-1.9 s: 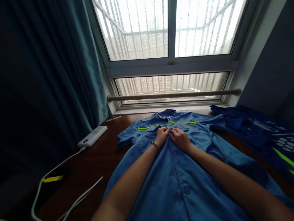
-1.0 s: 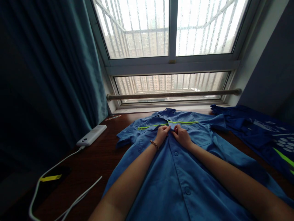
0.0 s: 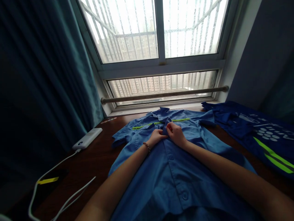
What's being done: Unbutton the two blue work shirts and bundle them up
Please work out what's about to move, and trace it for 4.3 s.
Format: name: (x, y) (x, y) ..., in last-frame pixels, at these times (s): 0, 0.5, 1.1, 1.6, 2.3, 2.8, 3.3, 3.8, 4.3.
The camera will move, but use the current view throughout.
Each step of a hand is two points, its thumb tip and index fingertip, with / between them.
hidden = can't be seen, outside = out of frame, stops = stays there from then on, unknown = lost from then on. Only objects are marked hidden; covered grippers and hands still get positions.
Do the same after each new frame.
left hand: (169, 137)/(166, 138) (166, 136)/(163, 139) (166, 137)/(167, 139) (169, 134)/(171, 134) (171, 141)/(169, 142) (169, 139)/(165, 139) (168, 136)/(166, 137) (174, 142)/(174, 142) (177, 145)/(173, 143)
right hand: (168, 128)/(167, 129) (168, 137)/(165, 137) (168, 137)/(169, 140) (169, 135)/(170, 134) (175, 127)/(176, 125) (170, 142)/(169, 141) (170, 142)/(172, 145) (172, 141)/(174, 143) (182, 126)/(180, 126)

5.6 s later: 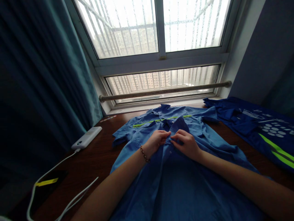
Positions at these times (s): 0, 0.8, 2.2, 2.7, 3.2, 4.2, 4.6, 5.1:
light blue work shirt: (175, 157) (176, 156) (192, 156) (176, 147) (103, 115) (92, 129) stops
dark blue work shirt: (259, 127) (259, 127) (259, 127) (259, 127) (259, 127) (259, 127) (270, 132) (190, 144)
left hand: (172, 134)/(170, 136) (173, 129)/(174, 131) (184, 154)/(191, 131) (164, 131)/(168, 118) (111, 121)/(105, 113) (160, 134)/(162, 131) (159, 134)/(161, 130) (156, 133)/(159, 124)
right hand: (173, 140)/(172, 140) (177, 134)/(176, 132) unknown

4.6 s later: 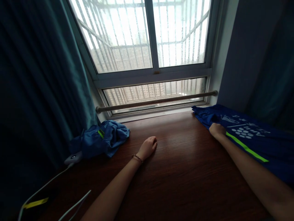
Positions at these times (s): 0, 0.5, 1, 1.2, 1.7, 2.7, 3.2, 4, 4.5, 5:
dark blue work shirt: (241, 133) (180, 146) (166, 176) (165, 189) (167, 174) (165, 173) (170, 172) (173, 153) (172, 155) (170, 157)
left hand: (156, 143)/(158, 138) (153, 142)/(155, 132) unknown
right hand: (211, 128)/(213, 128) (172, 151)/(172, 153) (195, 153)/(189, 153) (221, 180)/(198, 175) (173, 128)/(173, 119) (188, 128)/(186, 129) (211, 117)/(215, 112) (171, 131)/(173, 128) (166, 131)/(166, 132) (164, 135)/(164, 133)

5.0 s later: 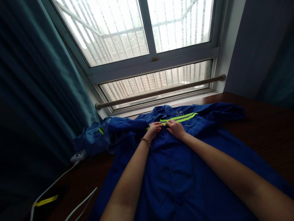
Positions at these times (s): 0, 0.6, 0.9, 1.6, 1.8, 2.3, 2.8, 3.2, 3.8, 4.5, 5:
left hand: (164, 125)/(161, 124) (165, 126)/(162, 125) (166, 126)/(163, 125) (165, 126)/(163, 124) (166, 125)/(164, 124) (168, 123)/(167, 122) (170, 128)/(169, 127) (164, 126)/(164, 125) (165, 127)/(164, 125) (165, 127)/(167, 125) (160, 126)/(163, 125)
right hand: (167, 128)/(167, 126) (167, 127)/(167, 127) (167, 125)/(168, 127) (168, 126)/(168, 126) (168, 126)/(168, 127) (176, 118)/(175, 117) (182, 113)/(182, 111) (167, 128)/(167, 127) (166, 127)/(166, 128) (169, 122)/(169, 122) (176, 111)/(176, 113)

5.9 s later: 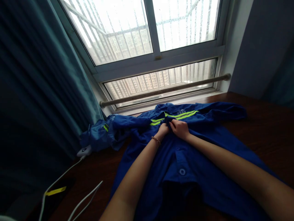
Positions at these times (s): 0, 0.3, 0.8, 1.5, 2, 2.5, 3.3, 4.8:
dark blue work shirt: (178, 151) (180, 150) (179, 150) (179, 150) (179, 149) (179, 148) (182, 148) (186, 148)
left hand: (173, 127)/(172, 129) (176, 128)/(173, 131) (171, 124)/(169, 127) (172, 123)/(170, 128) (178, 128)/(174, 131) (180, 138)/(174, 137) (181, 133)/(178, 134) (190, 139)/(181, 140)
right hand: (170, 123)/(171, 125) (177, 121)/(178, 118) (172, 128)/(169, 127) (172, 126)/(173, 127) (181, 116)/(180, 117) (178, 117)/(178, 116) (180, 136)/(179, 135) (190, 117)/(190, 118)

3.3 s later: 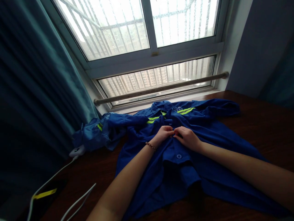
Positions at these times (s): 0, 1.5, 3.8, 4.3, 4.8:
dark blue work shirt: (178, 147) (182, 148) (181, 142) (188, 144) (130, 101)
left hand: (177, 133)/(175, 133) (185, 139)/(177, 141) (174, 129)/(178, 124) (180, 148)/(176, 111) (123, 98)/(110, 90)
right hand: (176, 136)/(175, 135) (186, 116)/(187, 117) (181, 127)/(174, 126) unknown

